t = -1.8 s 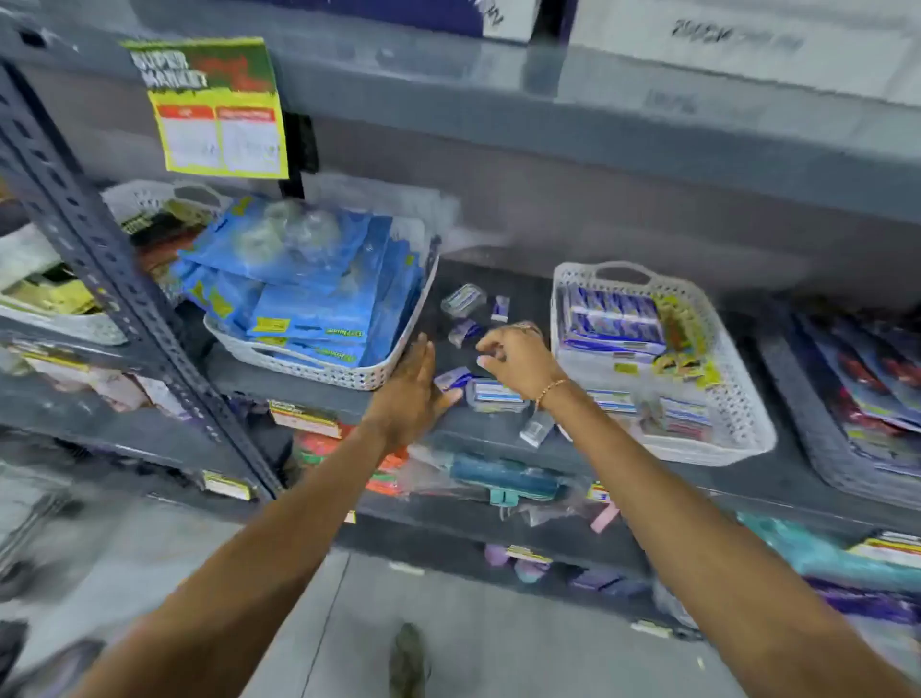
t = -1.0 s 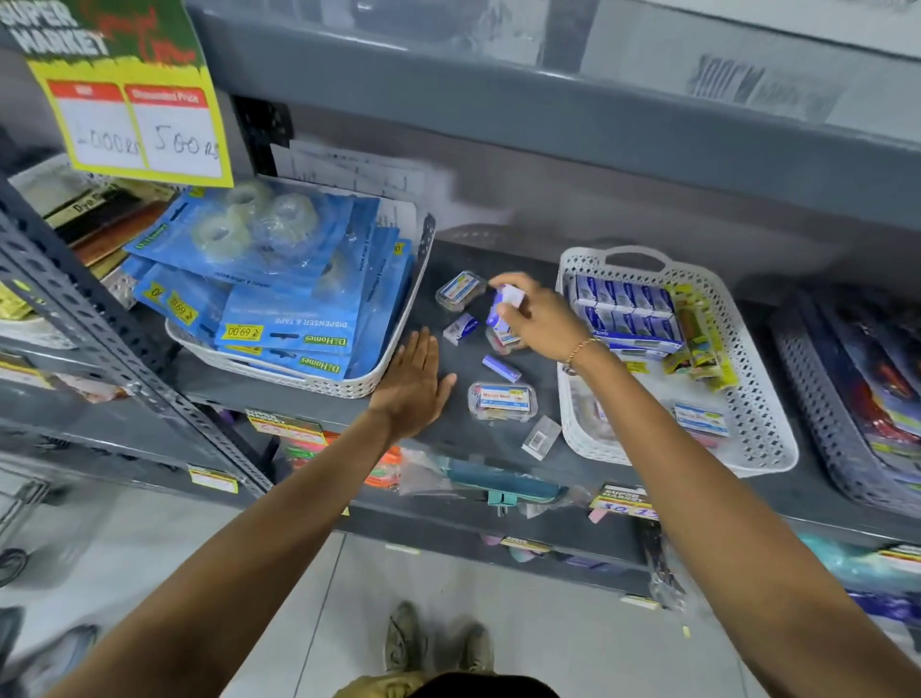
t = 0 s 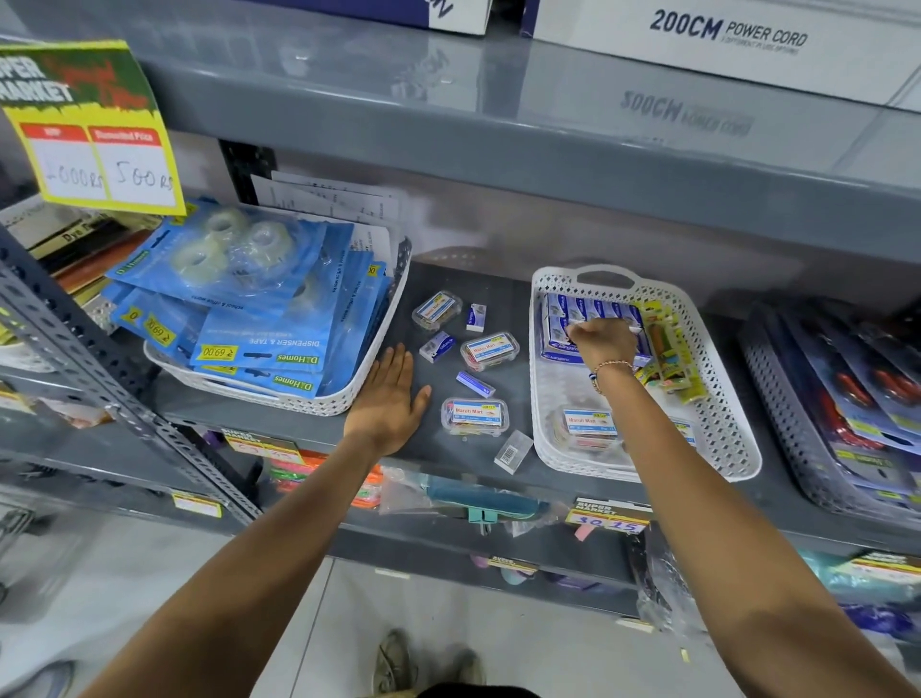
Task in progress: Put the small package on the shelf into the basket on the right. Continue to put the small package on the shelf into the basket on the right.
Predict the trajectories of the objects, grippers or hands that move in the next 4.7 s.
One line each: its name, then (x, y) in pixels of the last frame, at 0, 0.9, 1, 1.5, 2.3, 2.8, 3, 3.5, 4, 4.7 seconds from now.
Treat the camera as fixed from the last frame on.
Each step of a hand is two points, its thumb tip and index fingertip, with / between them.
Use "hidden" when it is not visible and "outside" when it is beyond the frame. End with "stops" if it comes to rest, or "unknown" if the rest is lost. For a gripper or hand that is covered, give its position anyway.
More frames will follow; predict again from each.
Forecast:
small blue and white eraser: (475, 384) (470, 384) (468, 383) (587, 333) hidden hidden hidden hidden hidden hidden
small blue and white eraser: (512, 452) (512, 452) (512, 452) (512, 452) (512, 452) (499, 458) (498, 415) (601, 343) hidden hidden
right hand: (577, 328)/(582, 353) (471, 389)/(490, 367) (468, 386)/(485, 371) (593, 335)/(592, 332) (507, 421)/(499, 420) (510, 452)/(490, 442) (499, 415)/(489, 404) (605, 341)/(607, 334) (619, 325)/(618, 332) (507, 306)/(507, 335)

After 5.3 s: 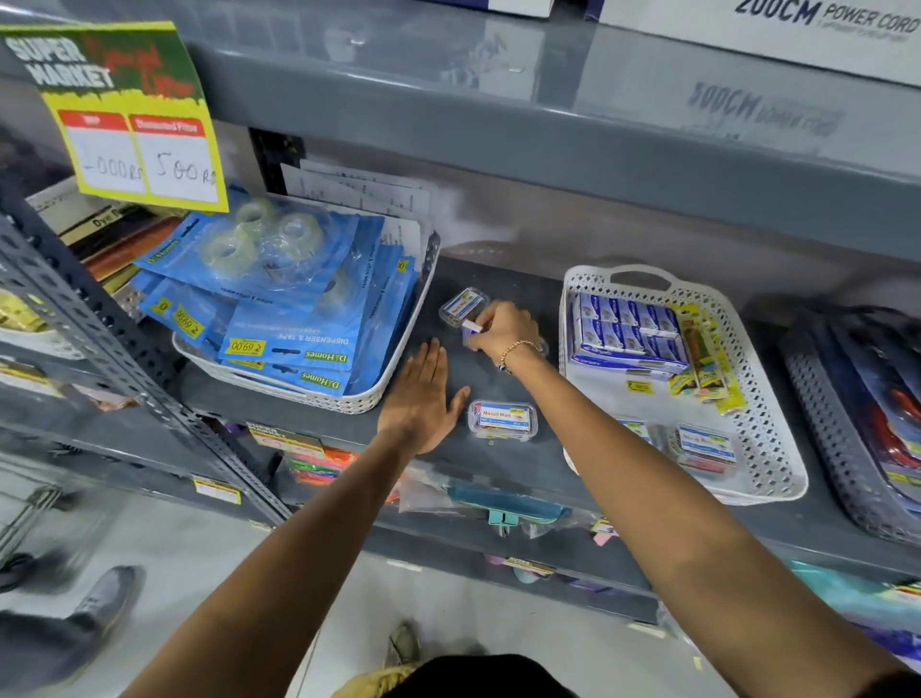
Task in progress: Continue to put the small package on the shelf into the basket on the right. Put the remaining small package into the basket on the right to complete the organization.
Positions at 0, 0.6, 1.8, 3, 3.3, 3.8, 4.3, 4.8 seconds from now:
right hand: (466, 333)/(479, 325) (660, 326)/(672, 331) (500, 329)/(508, 313) (677, 361)/(667, 352) (660, 378)/(649, 342) (648, 381)/(633, 333) (626, 379)/(611, 329) (617, 380)/(597, 327)

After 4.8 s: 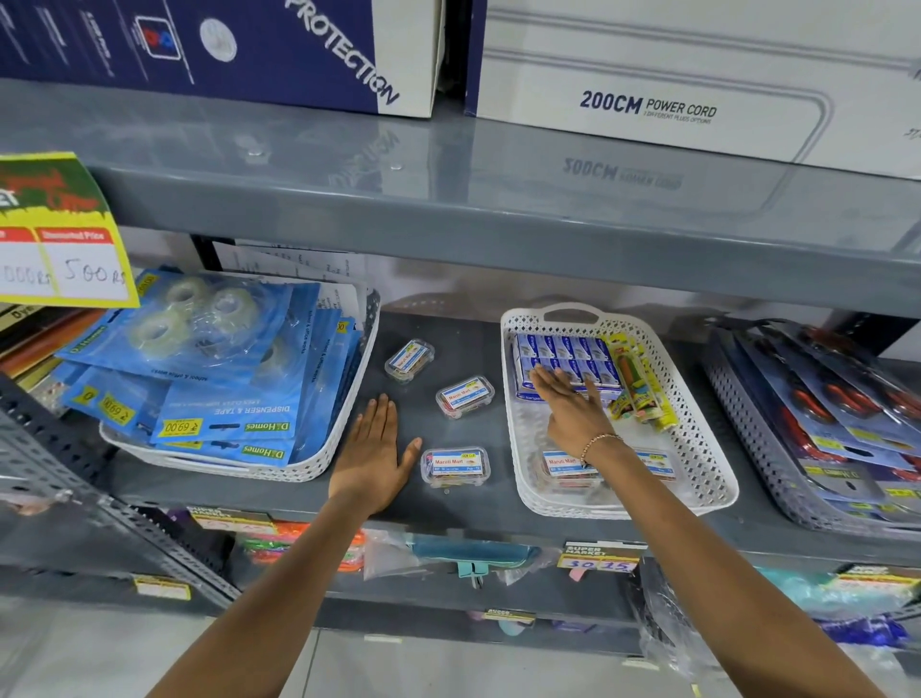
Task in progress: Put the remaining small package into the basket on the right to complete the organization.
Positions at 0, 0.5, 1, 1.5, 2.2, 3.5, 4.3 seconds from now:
small clear plastic box with label: (465, 396) (465, 396) (446, 400) (450, 453) (475, 407) (552, 416) hidden
small clear plastic box with label: (455, 466) (455, 466) (455, 466) (446, 472) (467, 425) (546, 428) hidden
right hand: (561, 413)/(535, 365) (517, 381)/(498, 349) (447, 429)/(438, 390) (451, 480)/(439, 441) (482, 448)/(477, 405) (550, 446)/(542, 409) (447, 360)/(433, 347)

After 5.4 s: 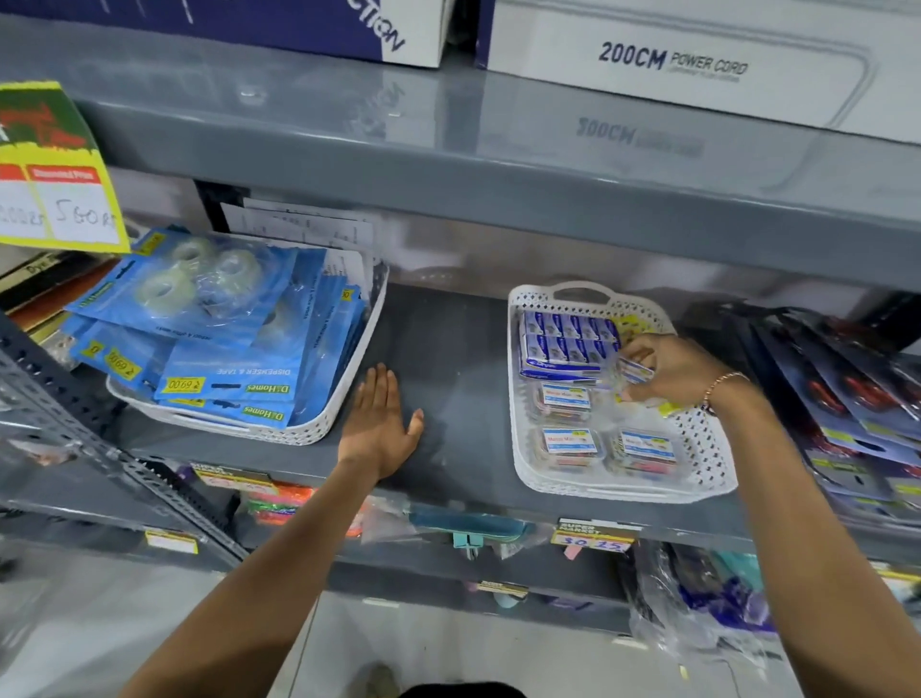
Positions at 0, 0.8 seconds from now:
small clear plastic box with label: (630, 371) (621, 409)
right hand: (627, 402)/(621, 364) (618, 428)/(612, 397)

